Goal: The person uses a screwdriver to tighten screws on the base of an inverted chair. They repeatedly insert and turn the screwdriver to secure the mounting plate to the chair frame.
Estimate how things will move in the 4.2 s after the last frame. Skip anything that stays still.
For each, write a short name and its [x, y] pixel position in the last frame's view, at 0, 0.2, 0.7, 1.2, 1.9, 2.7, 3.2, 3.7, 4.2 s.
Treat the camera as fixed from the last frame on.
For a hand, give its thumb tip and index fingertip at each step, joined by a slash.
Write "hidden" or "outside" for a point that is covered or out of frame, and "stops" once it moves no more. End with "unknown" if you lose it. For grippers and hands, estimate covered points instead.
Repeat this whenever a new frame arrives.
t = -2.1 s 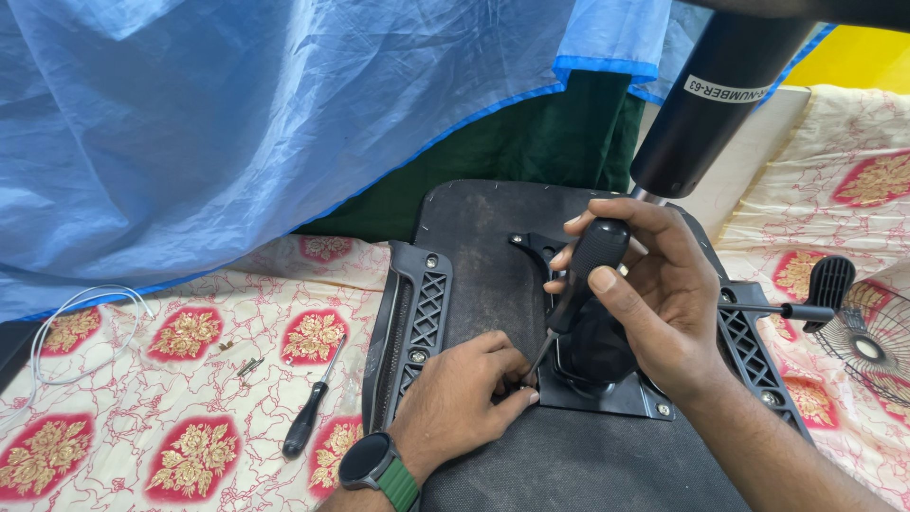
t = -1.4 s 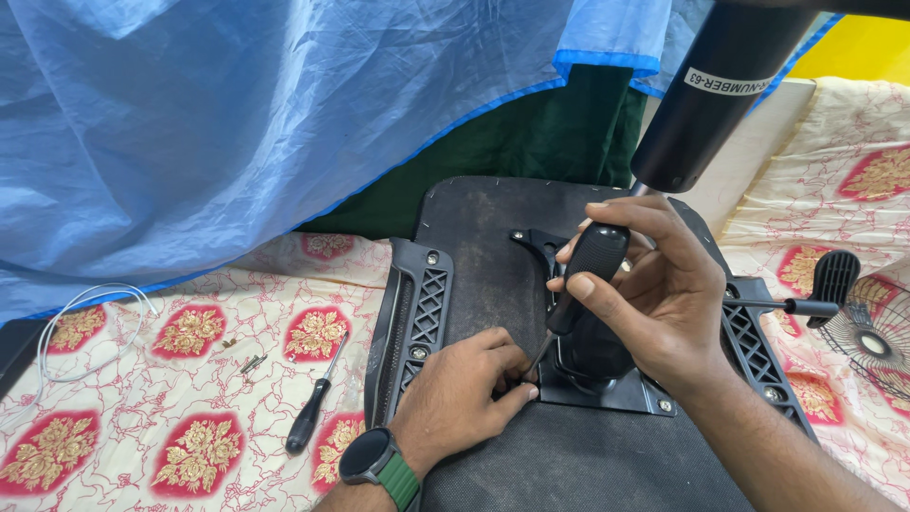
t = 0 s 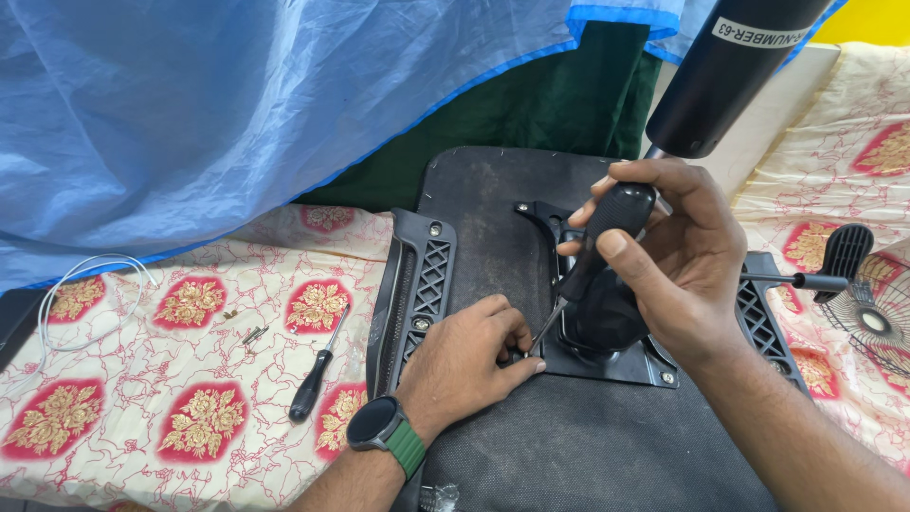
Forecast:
right hand: [606, 234]/[617, 176] [597, 237]/[615, 184] [591, 246]/[605, 184] [591, 255]/[614, 161] [587, 248]/[602, 175] [581, 242]/[607, 171] [600, 215]/[624, 154] stops

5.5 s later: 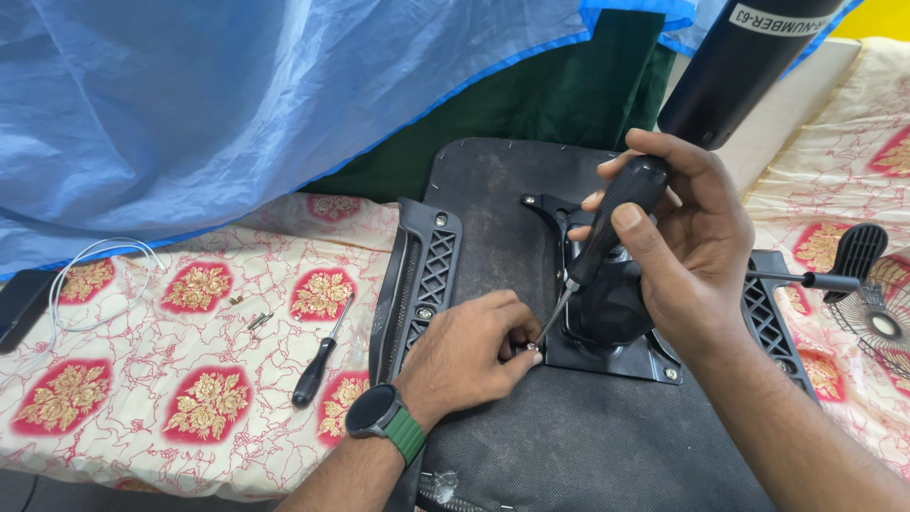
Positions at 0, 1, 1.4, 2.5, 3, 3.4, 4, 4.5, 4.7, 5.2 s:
right hand: [622, 209]/[635, 138] [653, 217]/[647, 164] [651, 218]/[649, 165] [644, 216]/[651, 162] [617, 230]/[635, 174] [614, 231]/[630, 172] [604, 240]/[613, 159] [589, 239]/[607, 168] [591, 235]/[611, 157] [597, 231]/[614, 157]

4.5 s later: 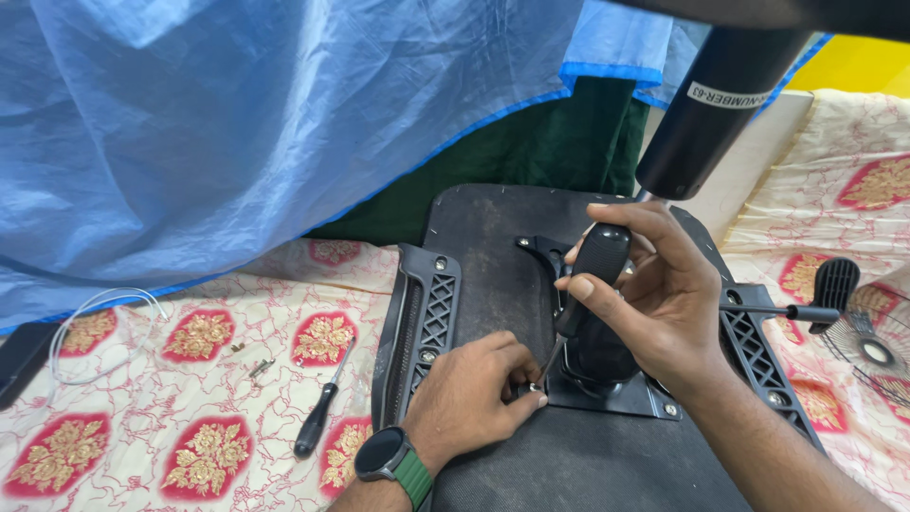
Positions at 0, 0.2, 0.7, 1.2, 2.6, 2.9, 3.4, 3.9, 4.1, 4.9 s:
right hand: [577, 280]/[591, 216] [579, 277]/[594, 206] [585, 273]/[596, 206] [586, 271]/[596, 204] [588, 274]/[595, 201] [598, 276]/[595, 205] [597, 268]/[605, 188] [586, 259]/[604, 197] [602, 264]/[605, 191] [606, 260]/[603, 200]

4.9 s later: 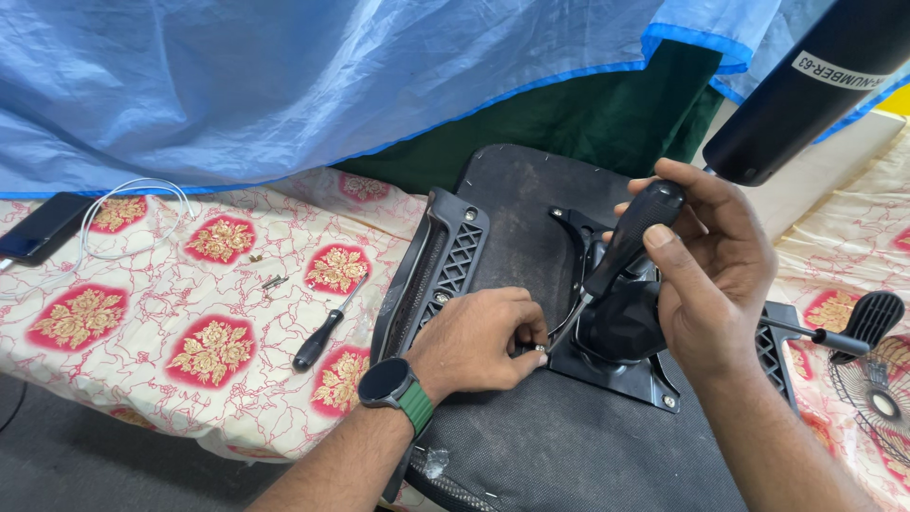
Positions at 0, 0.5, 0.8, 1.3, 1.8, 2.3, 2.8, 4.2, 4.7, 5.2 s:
right hand: [655, 232]/[665, 171] [673, 222]/[692, 170] [659, 231]/[685, 176] [662, 231]/[688, 172] [659, 231]/[686, 173] [658, 232]/[682, 171] [661, 235]/[680, 171] [660, 237]/[678, 176] [635, 242]/[672, 178] [648, 238]/[675, 173]

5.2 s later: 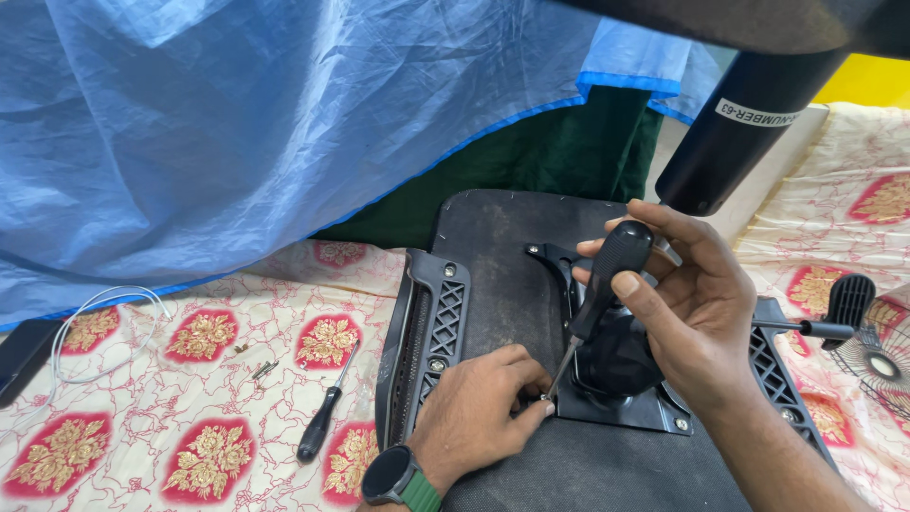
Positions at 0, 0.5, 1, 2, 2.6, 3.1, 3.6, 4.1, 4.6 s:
left hand: [547, 408]/[544, 393] [550, 410]/[534, 390] [544, 410]/[531, 392] [555, 415]/[534, 393] [552, 413]/[535, 393] [550, 410]/[524, 395] [536, 417]/[545, 391] [533, 403]/[535, 388] [533, 396]/[534, 382]
right hand: [621, 278]/[634, 211] [630, 274]/[646, 215] [627, 277]/[642, 225] [605, 282]/[629, 218] [597, 283]/[625, 209] [602, 275]/[620, 213] [636, 259]/[635, 222] stops

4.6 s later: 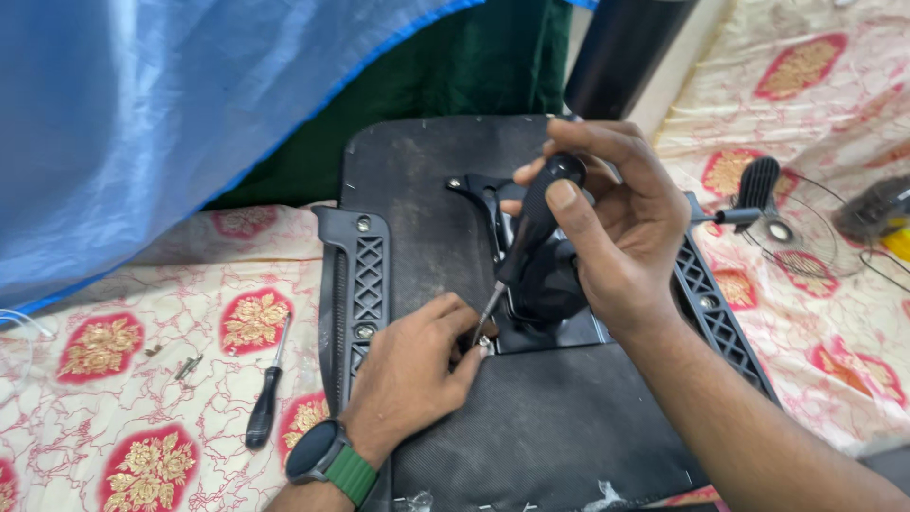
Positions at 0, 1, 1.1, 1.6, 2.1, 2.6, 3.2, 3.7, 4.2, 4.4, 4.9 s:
large black-handled screwdriver: [529, 239] [546, 235] [545, 233] [583, 256] [567, 261] [557, 261] [547, 251] [528, 259] [538, 268] [545, 260] [547, 257]
right hand: [555, 187]/[555, 144] [574, 173]/[575, 136] [585, 165]/[592, 121] [626, 201]/[655, 157] [593, 213]/[621, 164] [567, 235]/[604, 176] [568, 224]/[578, 173] [552, 248]/[561, 166] [550, 228]/[565, 176] [578, 234]/[579, 174] [564, 229]/[576, 173]

